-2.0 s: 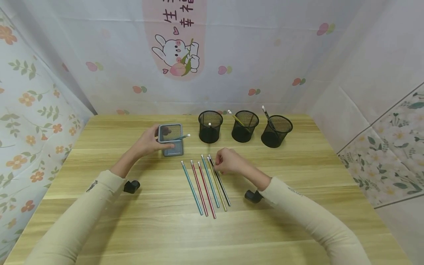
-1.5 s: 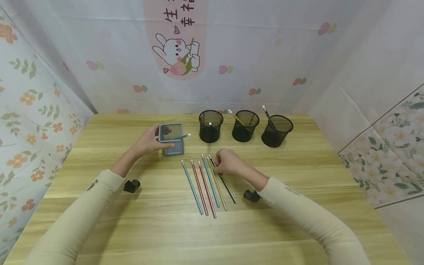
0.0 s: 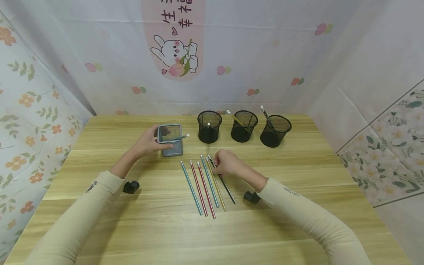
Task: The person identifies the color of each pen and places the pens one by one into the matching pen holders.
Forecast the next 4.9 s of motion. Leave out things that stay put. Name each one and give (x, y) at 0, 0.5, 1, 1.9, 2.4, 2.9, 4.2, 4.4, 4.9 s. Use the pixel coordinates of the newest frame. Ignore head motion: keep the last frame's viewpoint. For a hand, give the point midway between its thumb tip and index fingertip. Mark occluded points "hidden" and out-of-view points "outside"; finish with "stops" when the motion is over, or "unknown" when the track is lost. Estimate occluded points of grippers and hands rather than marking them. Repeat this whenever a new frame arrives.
black pencil: (222, 180) (223, 179) (226, 175) (235, 163) (238, 157) (242, 149) (271, 112) (274, 105) (278, 104)
right hand: (219, 170) (218, 170) (222, 166) (232, 153) (237, 149) (243, 142) (275, 105) (278, 98) (283, 96)

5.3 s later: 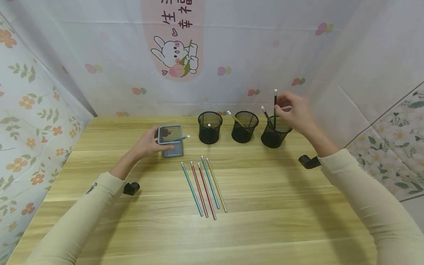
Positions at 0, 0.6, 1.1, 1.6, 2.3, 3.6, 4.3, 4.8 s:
black pencil: (275, 114) (270, 123) stops
right hand: (278, 104) (271, 120) (271, 122) (271, 119) (261, 122) (240, 144) (226, 158) (223, 164)

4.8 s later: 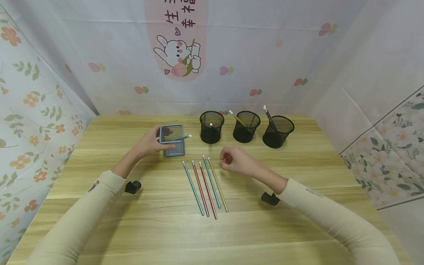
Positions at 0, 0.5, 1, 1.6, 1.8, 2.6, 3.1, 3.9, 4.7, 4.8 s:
yellow pencil: (218, 184) (218, 184) (219, 184) (222, 184) (222, 184) (229, 185) (238, 178) (244, 166) (246, 140) (248, 137)
right hand: (225, 163) (219, 168) (218, 170) (219, 172) (219, 172) (223, 172) (231, 165) (239, 152) (245, 131) (246, 128)

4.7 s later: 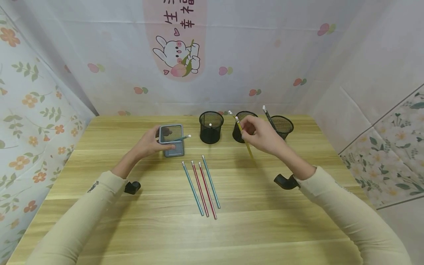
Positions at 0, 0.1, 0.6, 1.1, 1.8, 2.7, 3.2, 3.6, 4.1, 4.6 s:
yellow pencil: (245, 140) (247, 137) (249, 116) (251, 110) (247, 120) (239, 122) stops
right hand: (244, 131) (246, 128) (251, 109) (255, 100) (250, 113) (245, 120) (244, 122) (236, 132) (222, 149) (213, 162)

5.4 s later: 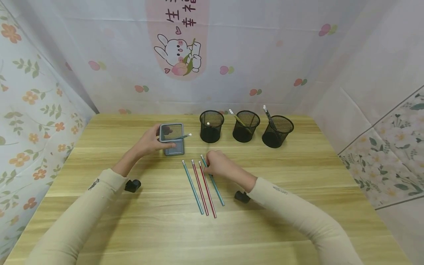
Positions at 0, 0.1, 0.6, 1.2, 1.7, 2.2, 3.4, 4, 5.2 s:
teal pencil: (213, 180) (213, 180) (213, 180) (214, 173) (212, 159) (207, 140) (195, 124) (186, 131) (176, 139)
right hand: (210, 169) (210, 169) (210, 170) (210, 161) (209, 146) (208, 129) (200, 120) (192, 126) (182, 136)

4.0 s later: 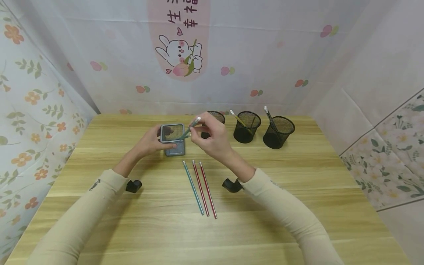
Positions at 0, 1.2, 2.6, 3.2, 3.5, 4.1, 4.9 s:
teal pencil: (187, 132) (177, 140) stops
right hand: (193, 127) (183, 137) (199, 147) (205, 159) (205, 169) (206, 174) (207, 174)

